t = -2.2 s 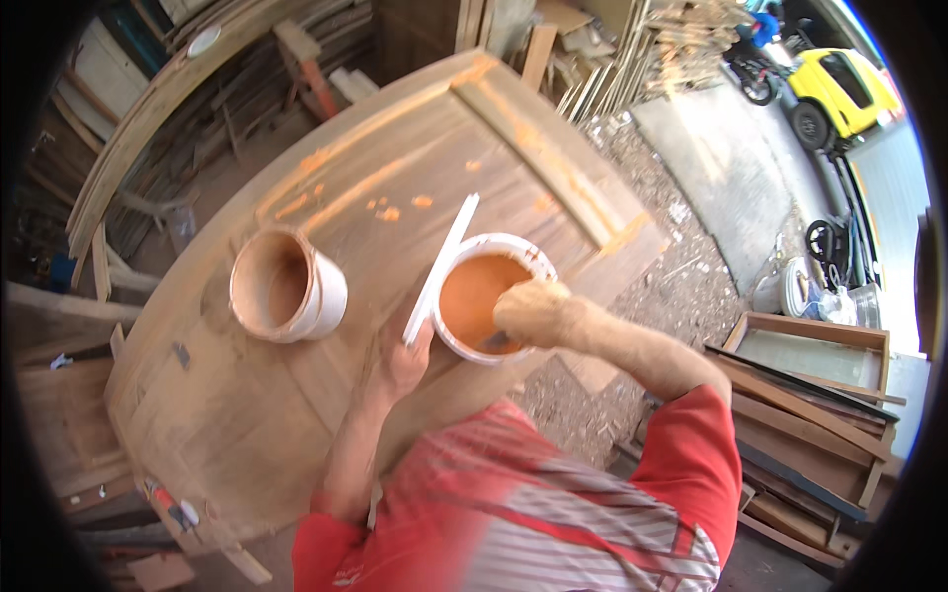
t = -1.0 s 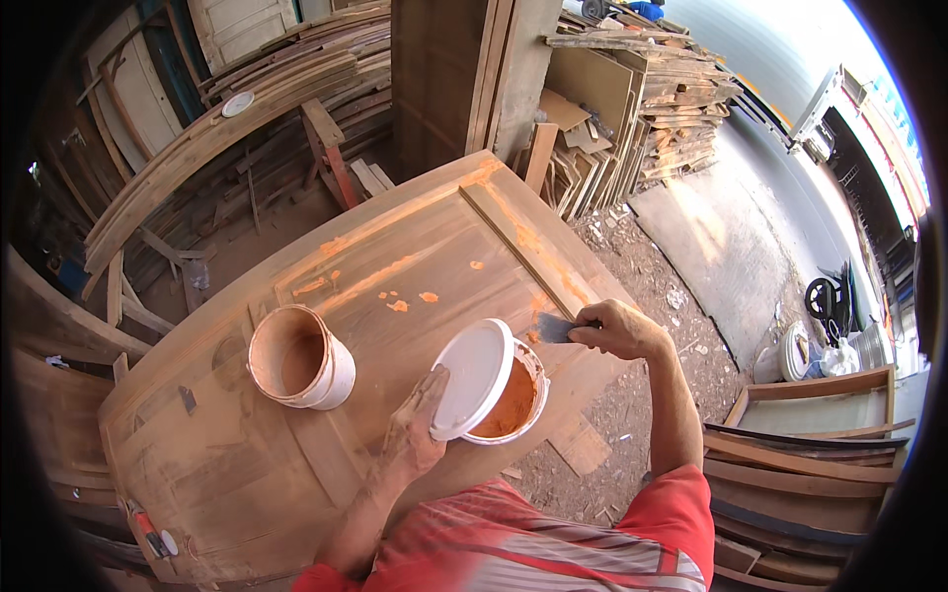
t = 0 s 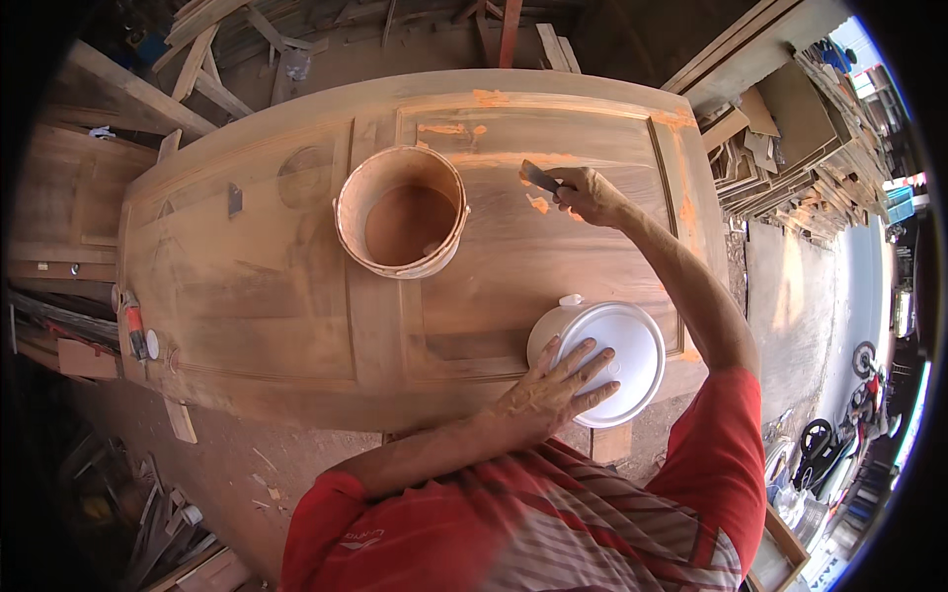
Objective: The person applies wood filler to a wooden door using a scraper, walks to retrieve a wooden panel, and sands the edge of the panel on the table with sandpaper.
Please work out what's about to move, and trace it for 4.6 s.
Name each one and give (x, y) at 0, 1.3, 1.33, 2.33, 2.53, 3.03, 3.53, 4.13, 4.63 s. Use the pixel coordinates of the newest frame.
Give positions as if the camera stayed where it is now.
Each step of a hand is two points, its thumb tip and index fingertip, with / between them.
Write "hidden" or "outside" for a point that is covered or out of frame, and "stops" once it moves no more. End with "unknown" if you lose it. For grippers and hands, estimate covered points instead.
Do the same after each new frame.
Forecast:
metal putty scraper: (542, 179) (509, 174) (511, 181) (490, 196) (458, 198) (437, 171) (406, 123) stops
open stained white bucket: (401, 212) (401, 212) (401, 212) (282, 274) (255, 289) (257, 299) stops
left hand: (582, 408)/(616, 384) (404, 285)/(402, 271) (392, 279)/(387, 265) (234, 295)/(230, 282) (217, 315)/(213, 307) (342, 322)/(341, 316) (360, 290)/(355, 279) stops
right hand: (566, 192)/(543, 180) (525, 192)/(512, 179) (524, 191)/(510, 176) (508, 209)/(493, 208) (470, 202)/(456, 197) (447, 174)/(432, 171) (428, 117)/(411, 117) (434, 123)/(412, 121) (424, 122)/(407, 120)

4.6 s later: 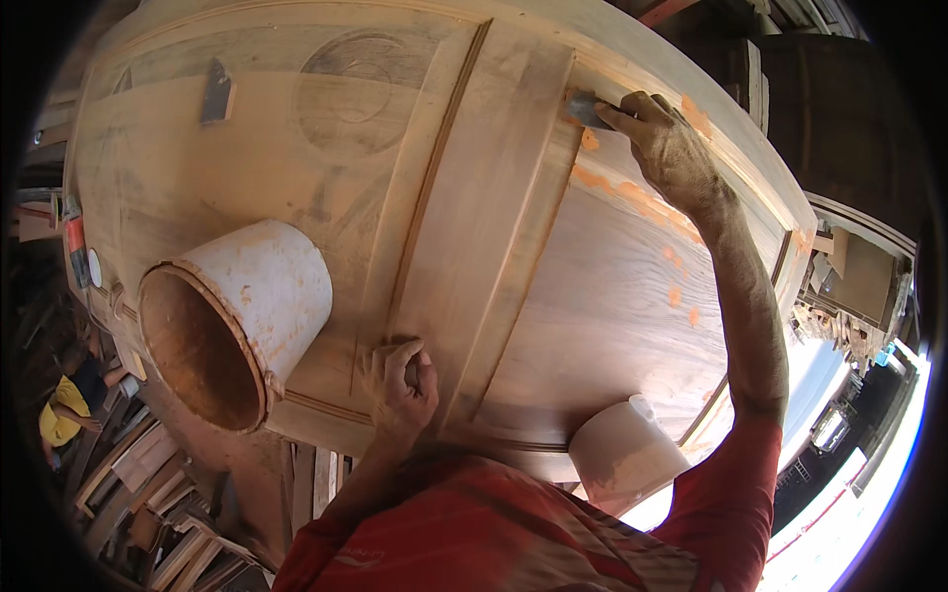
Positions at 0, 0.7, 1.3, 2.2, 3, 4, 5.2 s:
metal putty scraper: (590, 111) (596, 114) (593, 106) (583, 103) (586, 112) (593, 126) (625, 152)
left hand: (419, 359)/(415, 344) (422, 358)/(417, 345) (425, 352)/(422, 338) (423, 351)/(420, 337) (420, 354)/(417, 340) (423, 358)/(418, 343) (426, 384)/(418, 376)
right hand: (634, 137)/(606, 111) (643, 138)/(613, 117) (630, 137)/(612, 102) (625, 124)/(596, 100) (630, 130)/(599, 108) (637, 139)/(616, 122) (639, 146)/(635, 148)

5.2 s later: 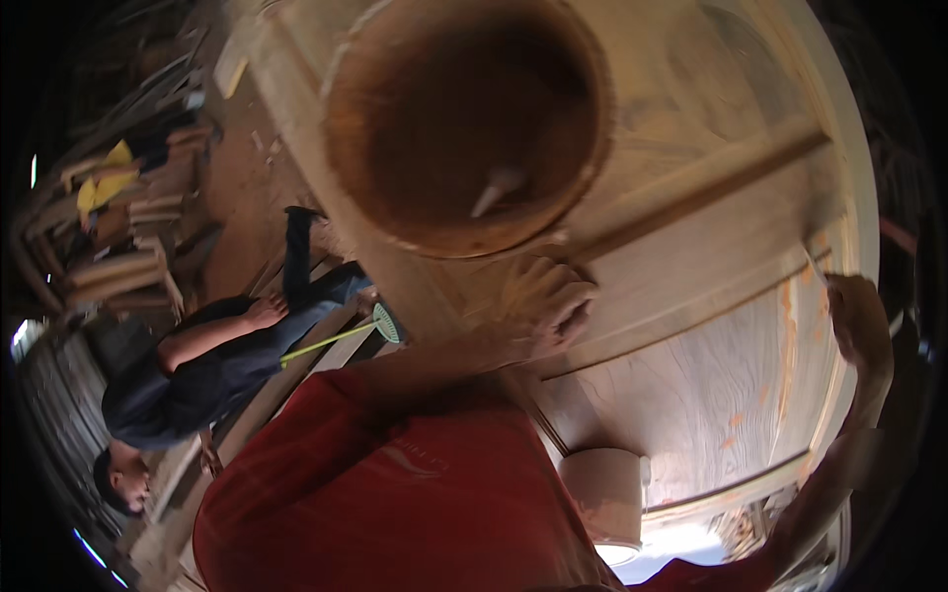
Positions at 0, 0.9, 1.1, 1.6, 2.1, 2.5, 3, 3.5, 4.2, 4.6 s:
metal putty scraper: (816, 269) (675, 583) (632, 568) (610, 555) (607, 543) (563, 534) (578, 530) (593, 525) (662, 567) (671, 536)
white round tub lid: hidden (608, 562) (604, 563) (611, 540) (633, 555) (624, 555) (631, 549) (624, 553) (625, 521) (619, 534)
left hand: (577, 301)/(587, 290) (603, 481)/(648, 473) (572, 536)/(627, 549) (574, 518)/(631, 532) (608, 547)/(647, 537) (600, 551)/(648, 533) (602, 549)/(648, 533) (586, 551)/(642, 545) (584, 516)/(634, 530) (597, 537)/(643, 543)
right hand: (827, 276)/(821, 273) (650, 588)/(650, 574) (615, 566)/(623, 558) (594, 554)/(607, 550) (582, 538)/(601, 544) (547, 538)/(558, 532) (583, 536)/(588, 535) (582, 532)/(576, 525) (643, 556)/(653, 567) (652, 529)/(660, 533)

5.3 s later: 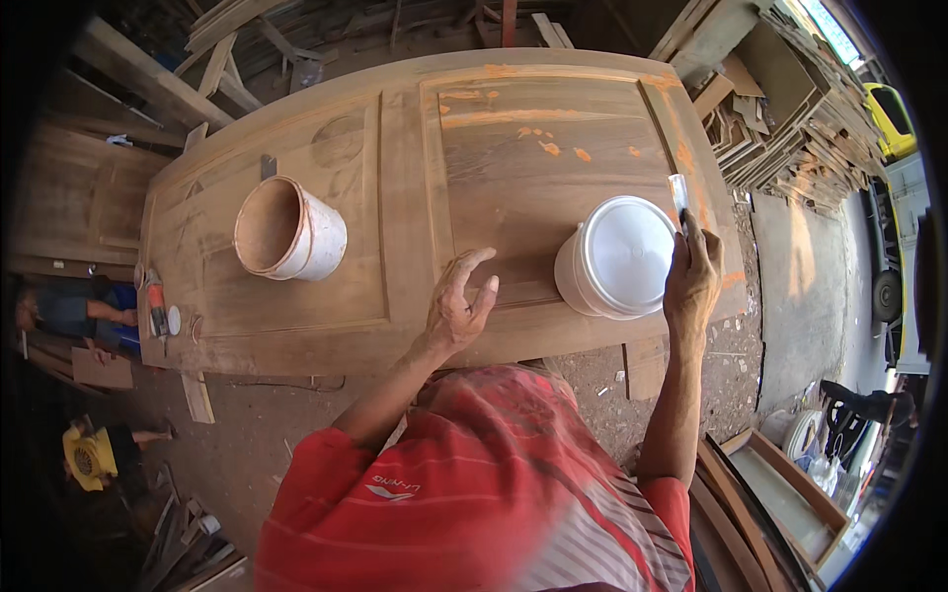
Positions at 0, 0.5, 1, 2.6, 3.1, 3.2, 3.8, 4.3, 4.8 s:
metal putty scraper: (680, 200) (600, 196) (573, 204) (603, 125) (284, 312) (271, 321) (161, 420) hidden hidden
open stained white bucket: (290, 229) (271, 232) (302, 156) (461, 153) (461, 153) (461, 153) hidden hidden hidden
left hand: (486, 282)/(481, 253) (247, 268)/(257, 271) (296, 203)/(297, 184) (360, 340)/(338, 319) (388, 463)/(383, 464) (388, 467)/(385, 467) (292, 446)/(296, 441) (355, 491)/(363, 488) (292, 503)/(299, 502)
right hand: (679, 239)/(687, 209) (652, 248)/(662, 224) (642, 270)/(650, 248) (630, 159)/(634, 144) (457, 205)/(468, 186) (416, 248)/(421, 227) (234, 472)/(237, 468) (168, 484)/(176, 492) (154, 524)/(159, 524)

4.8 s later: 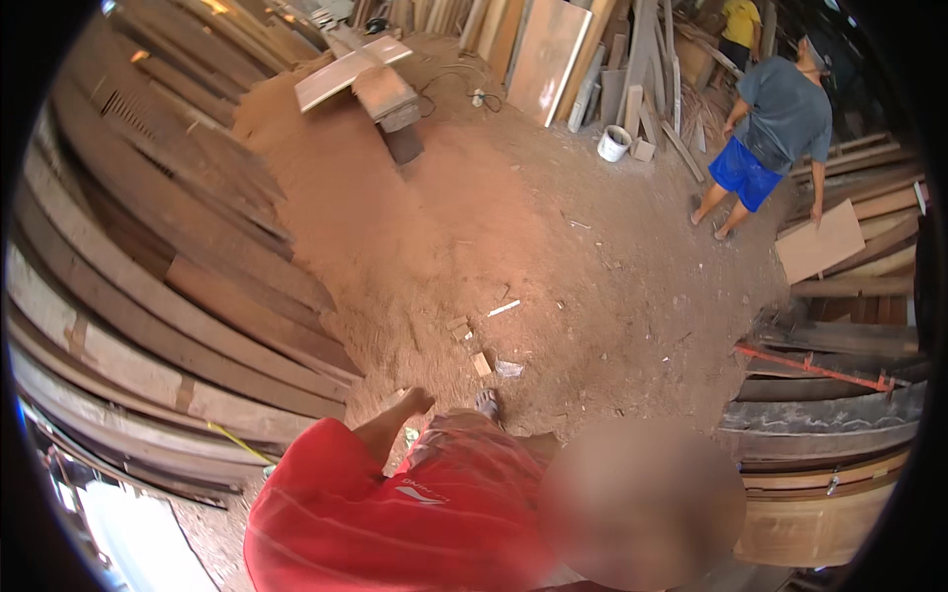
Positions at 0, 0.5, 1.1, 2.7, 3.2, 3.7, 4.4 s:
left hand: (427, 405)/(421, 402) (503, 274)/(502, 273) (510, 246)/(505, 246) (543, 83)/(542, 87) (657, 68)/(652, 71) (732, 59)/(729, 59) (743, 98)/(737, 100)
right hand: (600, 571)/(595, 547) (719, 322)/(700, 321) (730, 158)/(708, 156) (701, 28)/(686, 24) (717, 71)/(707, 75) (752, 181)/(749, 184) (781, 164)/(779, 168)

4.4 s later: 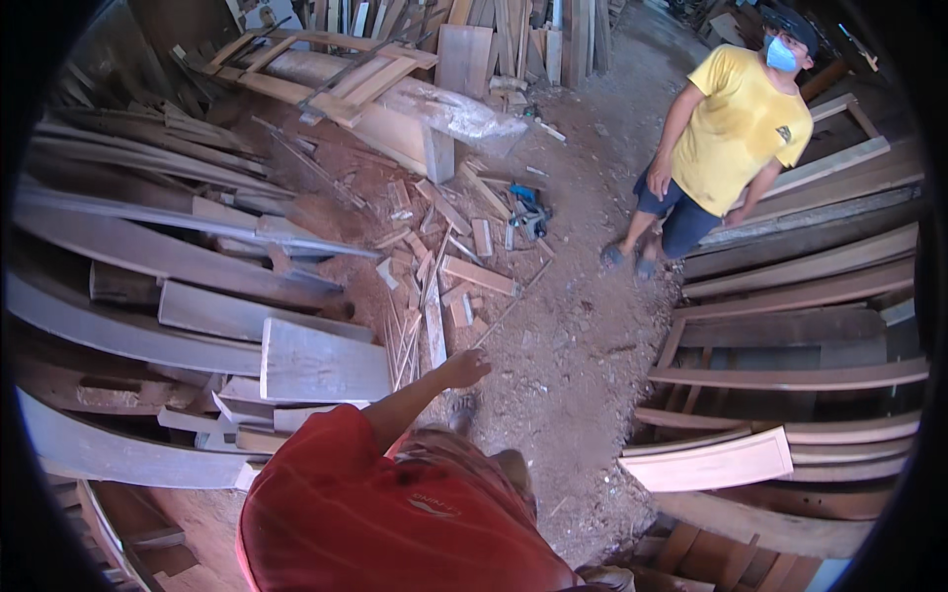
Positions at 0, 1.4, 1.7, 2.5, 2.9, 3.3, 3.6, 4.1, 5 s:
reddish rectangular wooden panel: (464, 59) (464, 59) (464, 59) (464, 59) (464, 59) (470, 53) (472, 45) (471, 55) (577, 54)
left hand: (491, 369)/(483, 353) (568, 164)/(564, 168) (596, 94)/(590, 97) (552, 135)/(550, 141) (633, 121)/(637, 125) (673, 113)/(669, 123) (631, 92)/(638, 103) (638, 84)/(641, 92) (599, 67)/(594, 68)
right hand: (570, 546)/(567, 544) (687, 185)/(683, 187) (700, 91)/(690, 92) (543, 19)/(545, 23) (499, 19)/(497, 16) (481, 18)/(484, 17) (471, 18)/(471, 23) (478, 29)/(480, 29) (575, 17)/(571, 24)

